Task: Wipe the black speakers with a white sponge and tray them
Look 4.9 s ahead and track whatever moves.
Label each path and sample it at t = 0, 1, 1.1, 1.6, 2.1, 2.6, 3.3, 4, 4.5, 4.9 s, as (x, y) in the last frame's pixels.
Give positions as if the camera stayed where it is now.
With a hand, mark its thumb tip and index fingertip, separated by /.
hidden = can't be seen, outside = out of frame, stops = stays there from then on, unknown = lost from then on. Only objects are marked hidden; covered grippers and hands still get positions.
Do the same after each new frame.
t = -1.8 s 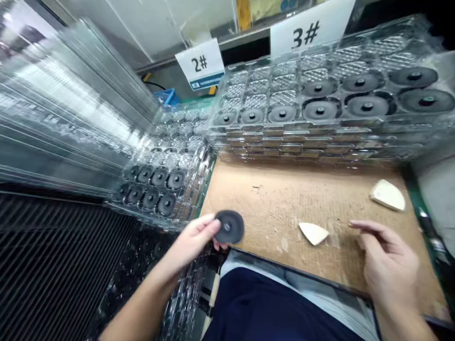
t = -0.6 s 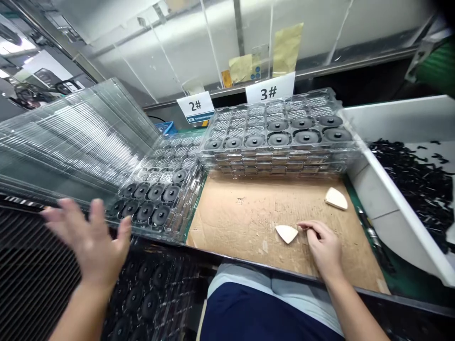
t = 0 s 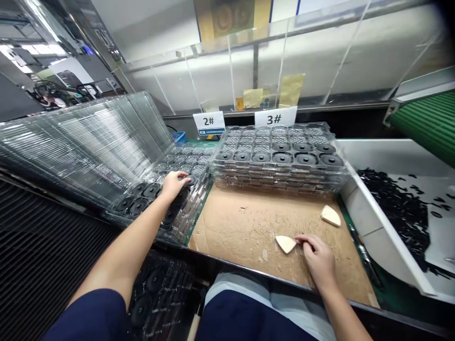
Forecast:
black speaker: hidden hidden hidden hidden hidden outside outside outside outside (302, 255)
left hand: (189, 177)/(187, 173) (236, 188)/(241, 185) (246, 211)/(252, 209) (238, 211)/(239, 206) (243, 215)/(243, 208) (240, 210)/(241, 203) (240, 211)/(240, 205) (240, 210)/(241, 206) (239, 210)/(240, 205) (258, 240)/(261, 234)
right hand: (299, 237)/(297, 240) (302, 238)/(293, 240) (297, 235)/(294, 239) (285, 246)/(289, 235) (284, 249)/(287, 238) (295, 248)/(300, 232) outside outside unknown

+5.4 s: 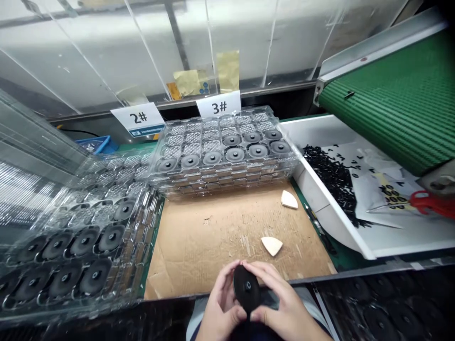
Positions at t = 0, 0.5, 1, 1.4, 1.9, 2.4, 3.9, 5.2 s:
black speaker: (247, 287) (232, 280) (235, 275) (227, 287) (235, 311) (243, 313) (237, 315) (236, 314)
white wedge sponge: (272, 245) (271, 245) (228, 292) (233, 307) (231, 281) (238, 263) (225, 295) hidden
left hand: (240, 311)/(239, 263) (222, 298)/(225, 259) (232, 293)/(232, 257) (233, 308)/(231, 262) (230, 333)/(239, 268) (246, 333)/(244, 286) (232, 324)/(241, 282) (223, 314)/(233, 275)
right hand: (247, 320)/(239, 265) (270, 250)/(268, 240) (240, 288)/(224, 273) (232, 303)/(215, 293) (252, 311)/(229, 301) (251, 277)/(234, 270) (244, 294)/(219, 303) (245, 315)/(223, 314)

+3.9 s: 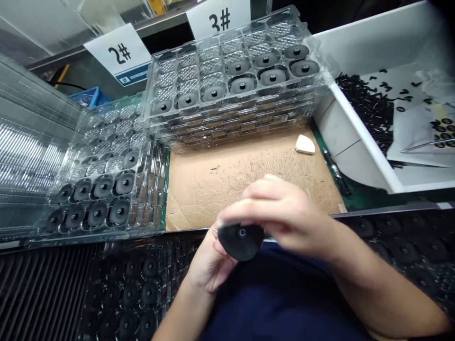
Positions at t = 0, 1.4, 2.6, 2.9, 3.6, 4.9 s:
black speaker: (241, 236) (240, 236) (234, 233) (227, 235) (194, 313) hidden
white wedge sponge: (229, 218) hidden (217, 225) (183, 265) (265, 252) (204, 198)
left hand: (236, 239)/(245, 212) (228, 234)/(238, 208) (236, 237)/(244, 209) (233, 228)/(250, 235) (165, 339)/(204, 258) unknown
right hand: (248, 214)/(223, 223) (249, 231)/(227, 232) (243, 231)/(223, 231) (210, 255)/(196, 257) (264, 248)/(258, 226) (232, 201)/(213, 207)

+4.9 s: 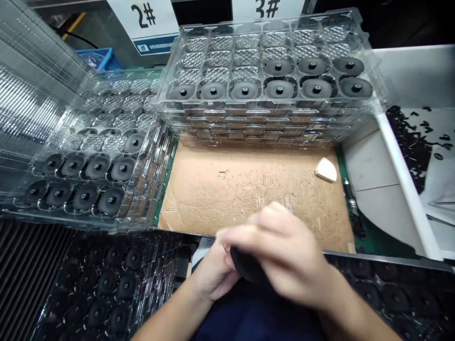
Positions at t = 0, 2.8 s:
white wedge sponge: (226, 235) (301, 205)

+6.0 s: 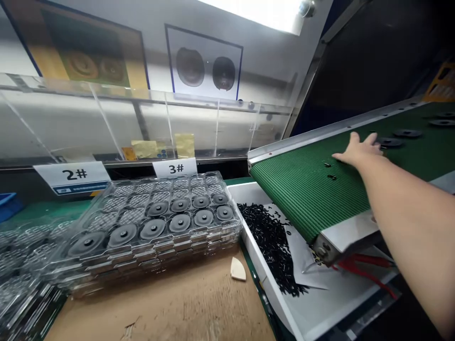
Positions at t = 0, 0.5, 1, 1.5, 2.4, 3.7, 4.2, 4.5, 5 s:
black speaker: hidden (319, 80) (148, 224) outside outside outside outside outside outside
right hand: (333, 143)/(353, 137) (290, 100)/(336, 32) (156, 241)/(102, 196) outside outside outside outside outside outside

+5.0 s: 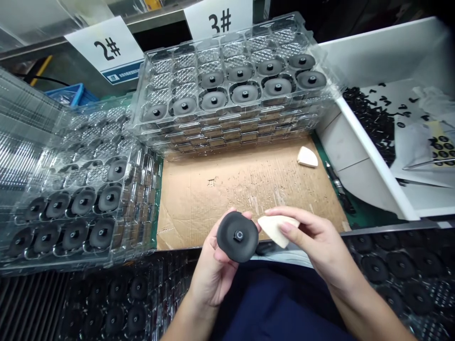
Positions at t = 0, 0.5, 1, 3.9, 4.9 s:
black speaker: (237, 237) (239, 242) (240, 244) (240, 255) (230, 252)
white wedge sponge: (277, 228) (278, 232) (280, 235) (232, 238) (218, 278)
left hand: (225, 252)/(233, 213) (225, 260)/(233, 216) (225, 262)/(234, 217) (221, 276)/(238, 227) (222, 283)/(236, 226)
right hand: (277, 222)/(266, 214) (278, 228)/(266, 217) (279, 229)/(267, 218) (251, 236)/(227, 239) (240, 287)/(214, 279)

